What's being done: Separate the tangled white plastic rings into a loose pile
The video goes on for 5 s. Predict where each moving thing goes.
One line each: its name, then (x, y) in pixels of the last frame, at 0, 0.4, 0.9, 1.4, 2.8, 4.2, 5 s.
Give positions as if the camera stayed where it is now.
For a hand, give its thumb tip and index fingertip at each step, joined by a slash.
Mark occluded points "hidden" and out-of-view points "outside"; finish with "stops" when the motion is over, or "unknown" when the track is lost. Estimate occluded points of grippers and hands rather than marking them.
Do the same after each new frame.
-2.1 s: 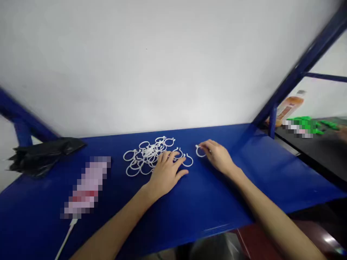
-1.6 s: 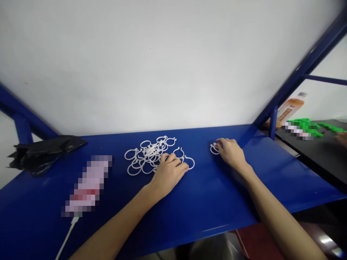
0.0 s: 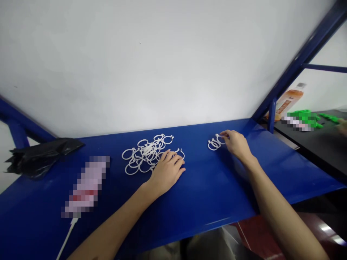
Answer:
white plastic ring: (179, 155) (184, 161) (187, 158) (189, 166) (223, 141) stops
left hand: (185, 168)/(185, 164) (186, 170)/(185, 163) (185, 164)/(186, 165) (185, 162)/(186, 153) (175, 163)/(177, 160) (181, 161)/(182, 160) (182, 162)/(181, 160)
right hand: (223, 136)/(220, 135) (219, 139)/(220, 141) (208, 137)/(208, 137) (188, 160)/(187, 162) (223, 139)/(221, 139) (185, 170)/(180, 155) (187, 162)/(185, 163)

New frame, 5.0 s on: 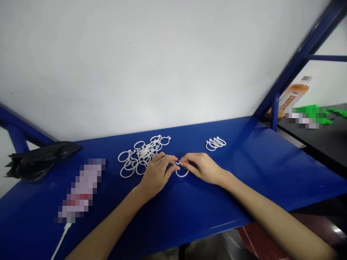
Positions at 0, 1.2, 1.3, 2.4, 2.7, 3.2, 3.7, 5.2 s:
white plastic ring: (182, 170) (216, 134) (222, 133) (221, 138) (220, 138) (219, 139) (219, 139) hidden
white plastic ring: (165, 141) (165, 141) (166, 141) (179, 160) (178, 156) (184, 163) (184, 173) (186, 159)
left hand: (177, 164)/(176, 162) (171, 156)/(168, 145) (171, 156)/(168, 146) (177, 165)/(178, 166) (177, 161)/(179, 162) (179, 164)/(180, 157) (178, 165)/(176, 173) (173, 160)/(175, 156)
right hand: (182, 164)/(180, 165) (219, 131)/(216, 131) (224, 130)/(220, 129) (222, 131)/(218, 131) (211, 131)/(208, 132) (185, 157)/(181, 159) (183, 167)/(177, 170) (190, 153)/(190, 155)

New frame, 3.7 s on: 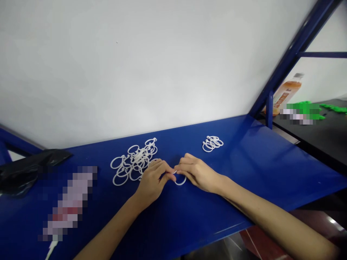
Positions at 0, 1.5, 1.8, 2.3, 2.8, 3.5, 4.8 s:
white plastic ring: (180, 178) (182, 163) (205, 140) (204, 141) stops
white plastic ring: hidden hidden hidden hidden (164, 167) (173, 168) (172, 174)
white plastic ring: hidden hidden hidden hidden hidden (162, 187) (156, 194)
tangled bunch of white rings: (142, 157) (142, 157) (140, 154) (139, 157) (143, 161) (146, 162) (139, 162)
left hand: (174, 169)/(172, 178) (169, 164)/(170, 159) (164, 164)/(162, 162) (165, 167)/(168, 164) (170, 167)/(173, 160) (167, 166)/(173, 158) (170, 161)/(166, 168)
right hand: (179, 172)/(173, 175) (186, 156)/(186, 157) (209, 136)/(211, 138) (210, 136)/(212, 137) (178, 170)/(173, 164) (181, 163)/(176, 162) (177, 166)/(175, 167)

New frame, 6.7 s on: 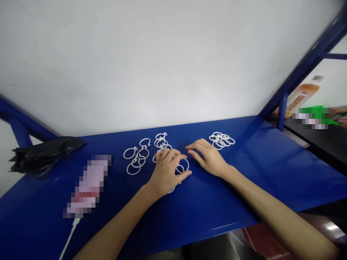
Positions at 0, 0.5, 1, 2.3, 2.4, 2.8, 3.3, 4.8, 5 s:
white plastic ring: (183, 165) (185, 161) (194, 152) (188, 165) (188, 166) (199, 154) (224, 147) stops
white plastic ring: hidden (183, 173) (177, 160) (183, 174) (183, 174) (183, 174) (183, 172) (188, 158) (191, 160)
tangled bunch of white rings: (158, 157) (158, 157) (170, 158) (163, 155) stops
left hand: (189, 169)/(186, 158) (188, 167)/(185, 153) (176, 158)/(178, 151) (178, 157)/(186, 156) (176, 158)/(185, 155) (185, 162)/(185, 156) (187, 175)/(190, 165) (187, 165)/(190, 156) (184, 160)/(188, 157)
right hand: (190, 151)/(186, 150) (190, 158)/(186, 154) (199, 148)/(194, 145) (189, 160)/(190, 163) (189, 161)/(190, 164) (201, 149)/(195, 150) (224, 142)/(223, 143) (190, 157)/(187, 150) (194, 157)/(188, 152)

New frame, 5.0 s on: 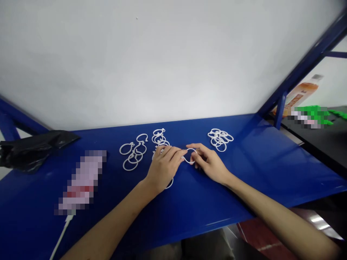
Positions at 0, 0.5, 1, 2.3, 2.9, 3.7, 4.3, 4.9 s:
white plastic ring: (190, 156) (191, 168) (198, 159) (232, 138) stops
tangled bunch of white rings: (159, 152) (159, 152) hidden (171, 155) (171, 155) (172, 154) (172, 154) (173, 149)
left hand: (183, 156)/(187, 153) (182, 160)/(186, 163) (184, 159)/(182, 157) (167, 153)/(174, 152) (179, 161)/(178, 157) (178, 159)/(178, 155) (179, 160)/(179, 156) (178, 157)/(182, 149)
right hand: (193, 153)/(187, 148) (189, 163)/(189, 165) (198, 154)/(192, 155) (236, 138)/(234, 137) (224, 153)/(220, 151) (221, 150)/(223, 153) (219, 148)/(222, 152) (185, 155)/(179, 151)

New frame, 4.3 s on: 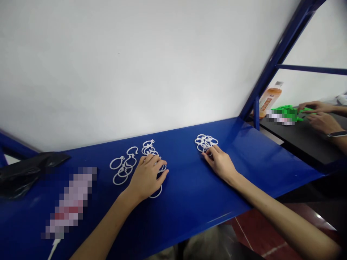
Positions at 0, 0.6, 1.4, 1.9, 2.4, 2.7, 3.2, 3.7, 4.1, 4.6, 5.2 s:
white plastic ring: hidden (163, 165) (173, 159) (175, 160) (179, 156) (185, 150) (174, 163) (175, 175) (193, 144) (206, 142) (204, 142)
tangled bunch of white rings: (159, 164) (159, 159) (165, 156) (167, 157) (165, 155) (162, 157) stops
left hand: (167, 169)/(167, 165) (165, 166)/(168, 158) (163, 163)/(166, 161) (175, 171)/(173, 166) (167, 163)/(167, 163) (159, 165)/(163, 154) (168, 164)/(170, 163) (167, 166)/(174, 170) (167, 166)/(170, 162) (166, 167)/(168, 165) (166, 164)/(171, 160)
right hand: (204, 153)/(207, 156) (171, 163)/(166, 160) (179, 153)/(177, 154) (179, 154)/(176, 154) (181, 149)/(180, 151) (186, 144)/(185, 146) (176, 160)/(172, 157) (174, 169)/(174, 172) (195, 140)/(193, 140) (208, 139)/(209, 141) (181, 159)/(178, 155)

